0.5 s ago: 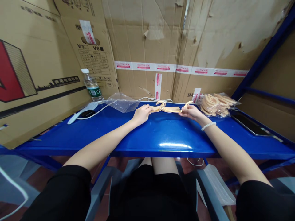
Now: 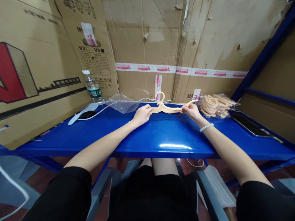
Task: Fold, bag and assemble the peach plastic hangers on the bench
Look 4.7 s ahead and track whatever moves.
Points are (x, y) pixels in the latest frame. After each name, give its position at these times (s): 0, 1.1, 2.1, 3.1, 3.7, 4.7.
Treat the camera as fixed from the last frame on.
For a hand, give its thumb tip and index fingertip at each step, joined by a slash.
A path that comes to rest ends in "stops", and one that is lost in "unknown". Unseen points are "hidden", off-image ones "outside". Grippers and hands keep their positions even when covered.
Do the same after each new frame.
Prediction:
peach plastic hanger: (161, 106) (161, 120) (161, 119) (160, 115) stops
peach hanger end piece: (191, 103) (190, 123) (190, 123) (186, 121) stops
left hand: (150, 112)/(154, 111) (142, 120)/(148, 120) (142, 119)/(145, 120) (143, 117)/(144, 118) (141, 118)/(141, 119) (145, 112)/(149, 111)
right hand: (178, 106)/(184, 107) (189, 124)/(189, 123) (178, 126)/(178, 123) (177, 117)/(180, 117) (197, 104)/(199, 107) (194, 109)/(190, 107)

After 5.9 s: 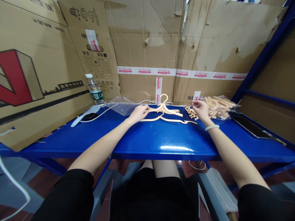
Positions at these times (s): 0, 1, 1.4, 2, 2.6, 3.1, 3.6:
peach plastic hanger: (163, 107) (161, 104) (162, 105) (163, 107) (164, 103) (162, 106) (161, 117)
peach hanger end piece: (195, 103) (191, 101) (188, 107) (189, 105) (191, 103) (193, 101) (188, 119)
left hand: (148, 111)/(149, 111) (146, 110)/(147, 110) (146, 110)/(147, 110) (147, 110)/(148, 110) (148, 110)/(149, 110) (146, 111)/(148, 110) (144, 120)/(145, 121)
right hand: (192, 104)/(190, 103) (181, 108)/(186, 106) (180, 110)/(183, 109) (179, 111)/(185, 109) (179, 108)/(185, 107) (184, 104)/(187, 103) (190, 121)/(190, 119)

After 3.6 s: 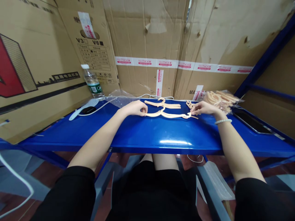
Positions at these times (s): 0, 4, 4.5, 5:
peach plastic hanger: (163, 104) (163, 106) (165, 101) (172, 98)
right hand: (192, 116)/(192, 114) (176, 109)/(176, 110) (180, 105)/(181, 105) (184, 107)/(188, 109)

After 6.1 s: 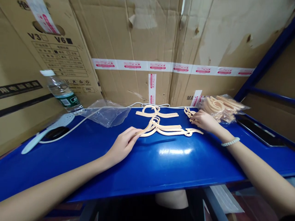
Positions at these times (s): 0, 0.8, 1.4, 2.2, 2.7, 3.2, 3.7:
peach plastic hanger: (153, 122) (154, 124) (153, 122) (156, 126) (156, 127) (156, 127) (155, 123)
peach hanger end piece: (192, 117) (193, 117) (188, 108) (192, 119) (189, 120) (189, 119) (193, 114)
right hand: (191, 121)/(190, 121) (194, 117)/(192, 118) (193, 118)/(195, 108) (183, 127)/(185, 128) (184, 127)/(185, 128) (181, 128)/(184, 129) (183, 122)/(184, 122)

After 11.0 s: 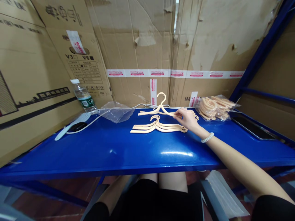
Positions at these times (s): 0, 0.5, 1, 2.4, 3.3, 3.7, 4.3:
peach plastic hanger: (161, 107) (158, 108) (155, 114) (151, 112) (152, 113) (153, 116) (152, 116)
peach hanger end piece: hidden hidden hidden (183, 110) (187, 105) (183, 109) (179, 112)
right hand: (175, 117)/(175, 117) (174, 118)/(174, 118) (170, 119)/(172, 121) (184, 105)/(186, 104) (178, 112)/(180, 111) (174, 116)/(177, 117) (174, 116)/(176, 118)

